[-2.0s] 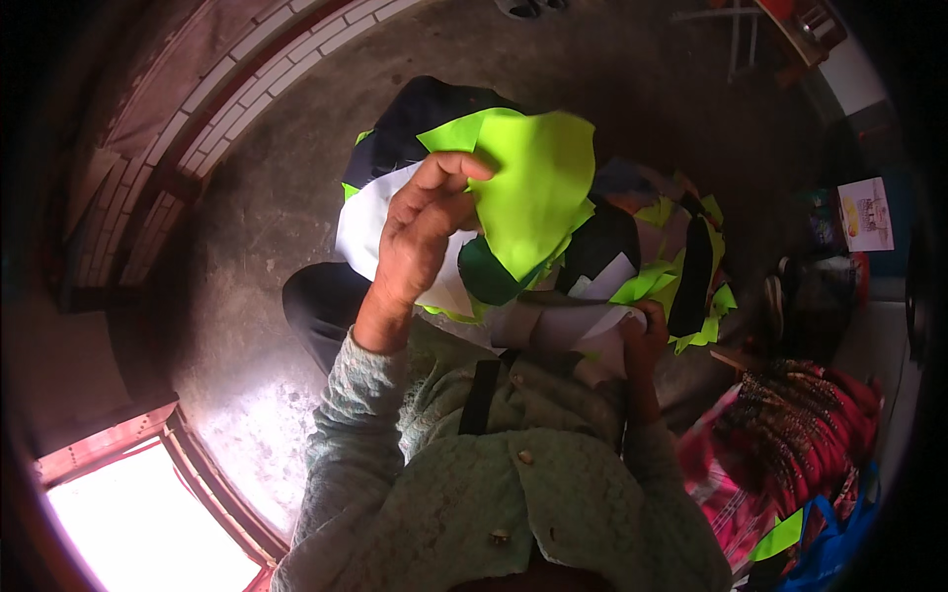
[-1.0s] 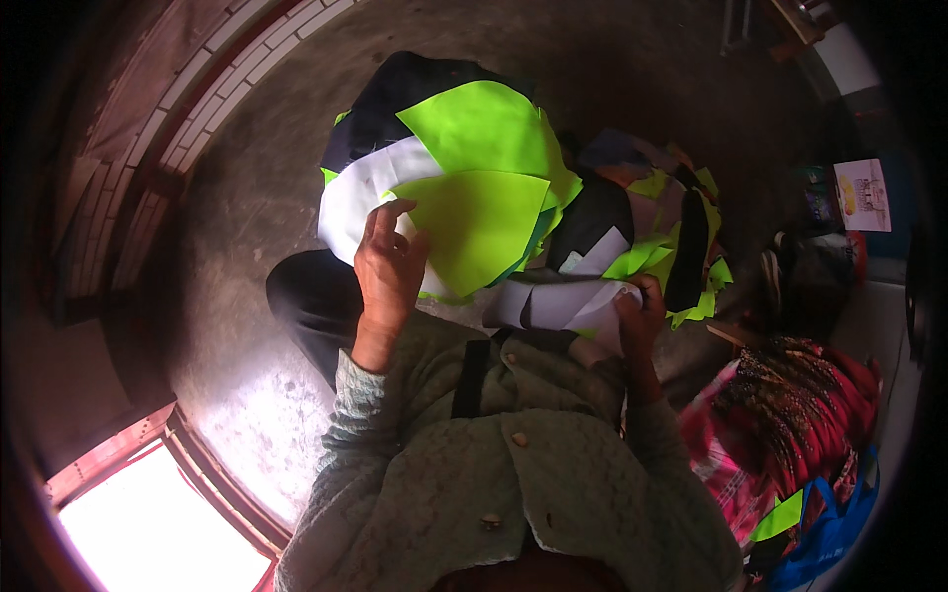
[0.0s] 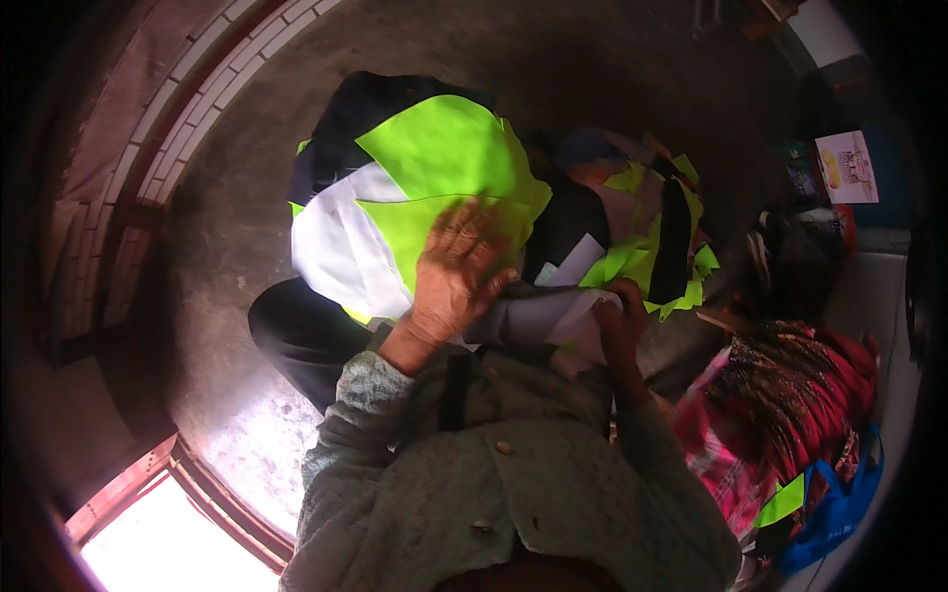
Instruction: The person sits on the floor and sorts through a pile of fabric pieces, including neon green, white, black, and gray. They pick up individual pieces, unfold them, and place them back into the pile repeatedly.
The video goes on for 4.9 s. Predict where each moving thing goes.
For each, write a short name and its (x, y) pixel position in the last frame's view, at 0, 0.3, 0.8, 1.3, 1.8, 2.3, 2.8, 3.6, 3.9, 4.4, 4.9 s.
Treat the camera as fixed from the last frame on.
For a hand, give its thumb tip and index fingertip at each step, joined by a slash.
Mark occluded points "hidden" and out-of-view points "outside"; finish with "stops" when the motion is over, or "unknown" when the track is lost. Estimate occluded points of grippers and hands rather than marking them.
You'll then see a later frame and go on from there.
long gray fabric strip: (533, 317) (525, 316) (573, 310) (563, 321) (560, 308) (568, 309) (619, 302) (540, 338) (538, 339) (614, 314) (603, 284)
long white fabric piece: (582, 318) (582, 320) (596, 316) (583, 321) (588, 316) (583, 293) (632, 284) (556, 335) (560, 320) (649, 294) (663, 272)
curved neon green fabric piece: (610, 266) (613, 266) (616, 260) (607, 254) (611, 261) (580, 235) (610, 216) (545, 273) (565, 267) (646, 243) (658, 199)
left hand: (504, 268)/(503, 238) (495, 255)/(500, 204) (553, 306)/(552, 276) (550, 326)/(553, 313) (542, 317)/(533, 267) (550, 304)/(553, 278) (608, 296)/(620, 250) (534, 354)/(536, 297) (526, 372)/(527, 322) (603, 335)/(615, 290) (590, 309)/(588, 253)
right hand: (600, 303)/(606, 292) (601, 301)/(606, 291) (607, 301)/(611, 287) (585, 298)/(602, 282) (603, 298)/(614, 286) (574, 291)/(592, 275) (616, 298)/(627, 232) (541, 349)/(554, 295) (551, 321)/(564, 290) (642, 290)/(656, 269) (655, 247)/(669, 225)

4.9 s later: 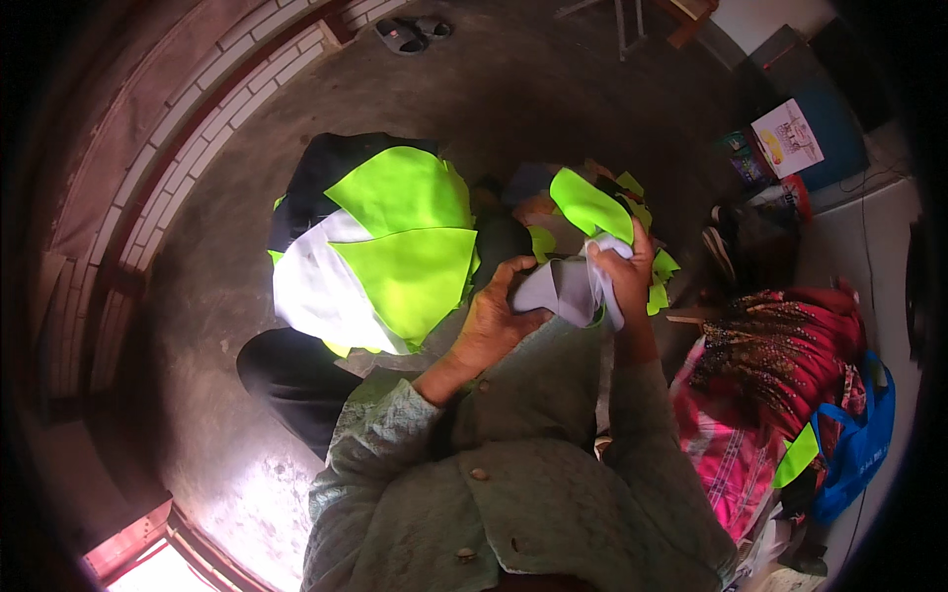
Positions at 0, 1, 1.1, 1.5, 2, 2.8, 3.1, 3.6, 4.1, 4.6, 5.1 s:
long gray fabric strip: (555, 289) (466, 284) (462, 279) (469, 275) (492, 294) (311, 294) (188, 347) (130, 238) (76, 139) (326, 232) (332, 226)
long white fabric piece: (607, 266) (553, 272) (549, 270) (548, 276) (568, 294) (548, 255) (503, 258) (491, 258) stops
curved neon green fabric piece: (590, 204) (546, 225) (541, 219) (541, 221) hidden hidden hidden (556, 243) hidden hidden hidden
left hand: (547, 313)/(536, 264) (412, 286)/(416, 277) (407, 294)/(394, 276) (437, 280)/(410, 240) (461, 279)/(457, 280) (176, 348)/(191, 292) (89, 462)/(58, 374) unknown
right hand: (595, 247)/(604, 224) (556, 247)/(562, 230) (555, 247)/(562, 232) (552, 251)/(558, 233) (572, 251)/(568, 239) (605, 250)/(585, 241) (575, 259)/(574, 245) (556, 264)/(559, 253) stops

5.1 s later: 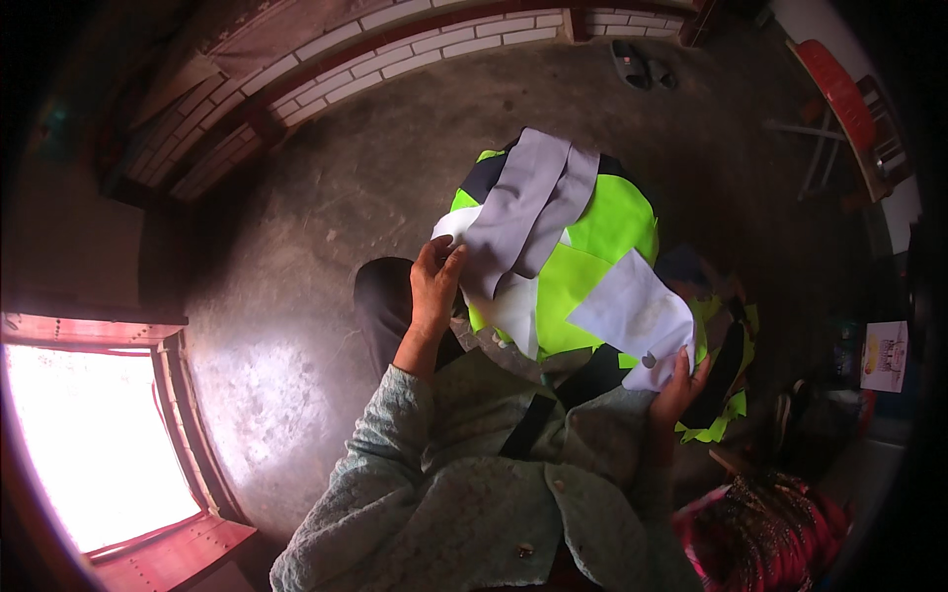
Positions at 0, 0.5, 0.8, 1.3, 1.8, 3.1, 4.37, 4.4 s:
long gray fabric strip: (526, 204) (537, 199) (571, 190) (589, 190) (567, 184) (575, 124) (881, 425) hidden
left hand: (463, 250)/(452, 241) (473, 262)/(459, 250) (469, 259)/(461, 257) (496, 278)/(471, 253) (486, 290)/(481, 266) (455, 83)/(473, 52) (478, 206)/(469, 190) (470, 229)/(465, 211)
right hand: (687, 352)/(693, 343) (680, 350)/(691, 341) (680, 352)/(688, 340) (679, 351)/(686, 343) (680, 352)/(687, 344) (673, 347)/(683, 341) stops

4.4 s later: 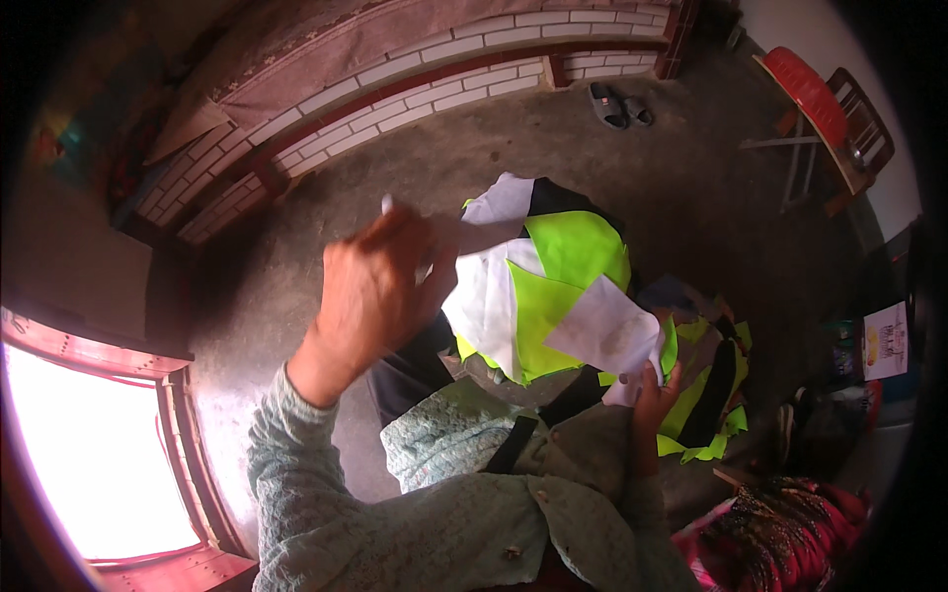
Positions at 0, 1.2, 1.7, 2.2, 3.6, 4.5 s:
long gray fabric strip: (481, 225) (479, 245) (472, 261) stops
long white fabric piece: (607, 330) (613, 335) (634, 343) (614, 380) (572, 200) (634, 136)
curved neon green fabric piece: (668, 343) (672, 344) (656, 362) (638, 380) (667, 365) (650, 362)
left hand: (445, 258)/(440, 244) (464, 258)/(439, 238) (505, 301)/(492, 259) (594, 347)/(618, 324) (503, 154)/(518, 161) (591, 74)/(583, 61)
right hand: (650, 364)/(659, 356) (654, 366)/(661, 359) (681, 372)/(685, 358) (625, 409)/(634, 386) (686, 374)/(678, 370) (643, 379)/(649, 377)

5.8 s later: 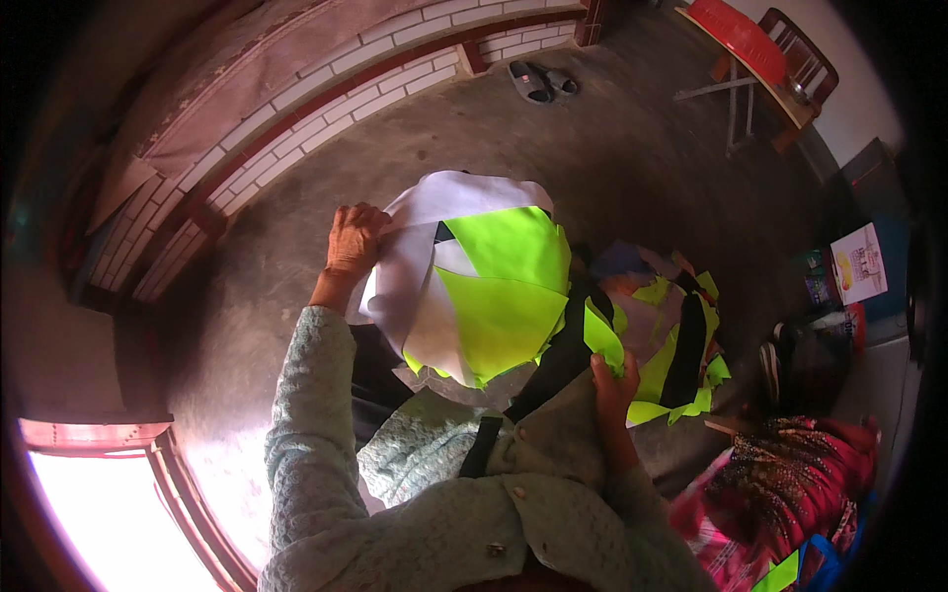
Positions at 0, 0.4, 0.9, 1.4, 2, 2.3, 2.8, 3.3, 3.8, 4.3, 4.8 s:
curved neon green fabric piece: (601, 337) (613, 333) (552, 320) (525, 337) (526, 258) (519, 264) (526, 257) (524, 274) stops
left hand: (381, 230)/(386, 223) (371, 242)/(378, 221) (541, 351)/(545, 310) (511, 332)/(508, 320) (486, 242)/(474, 213) (483, 269)/(470, 235) (494, 230)/(517, 206) (529, 248)/(538, 217) (521, 252)/(528, 219) (524, 251)/(525, 219) (528, 253)/(523, 221)
right hand: (597, 357)/(604, 356) (615, 353)/(616, 348) (610, 331)/(563, 313) (569, 346)/(556, 333) (576, 255)/(569, 245) (556, 263)/(564, 233) (562, 294)/(565, 269) (557, 296)/(569, 273) (614, 291)/(621, 282) (648, 383)/(658, 379) (644, 395)/(668, 388)

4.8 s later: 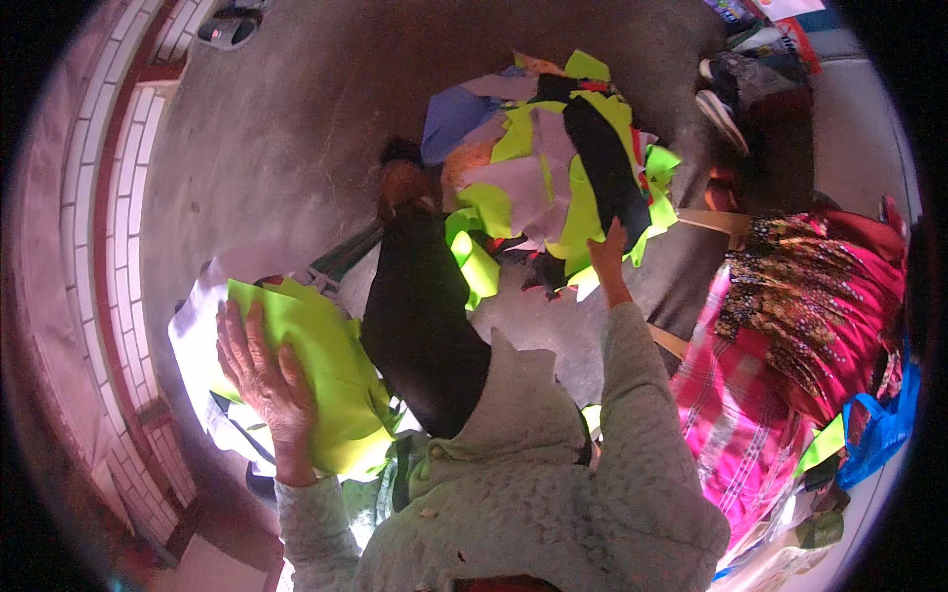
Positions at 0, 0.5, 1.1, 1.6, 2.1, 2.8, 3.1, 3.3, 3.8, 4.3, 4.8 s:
black fabric strip: (607, 167) (607, 167) (607, 167) (602, 156) (653, 179) (276, 459) (292, 461) (296, 457) (303, 419) (283, 453) (292, 471)
bunch of neon green fabric scraps: (472, 259) (464, 251) (534, 218) (545, 217) (634, 227) (363, 535) (372, 509) (350, 544) (353, 471) (364, 421) (411, 440)
left hand: (286, 341)/(253, 302) (284, 347)/(249, 311) (283, 345)/(250, 309) (285, 350)/(254, 316) (290, 330)/(259, 295) (190, 431)/(199, 377) (249, 457)/(242, 430) (291, 435)/(256, 436) (304, 424)/(283, 432) (291, 451)/(282, 465) (273, 470)/(279, 472)
right hand: (589, 239)/(612, 216) (463, 256)/(466, 241) (583, 194)/(607, 189) (604, 186)/(609, 184) (695, 209)/(689, 198) (352, 446)/(317, 461) (358, 440)/(326, 441) (357, 441)/(330, 435) (327, 363)/(309, 305) (397, 291)/(391, 260) (455, 327)/(434, 306)

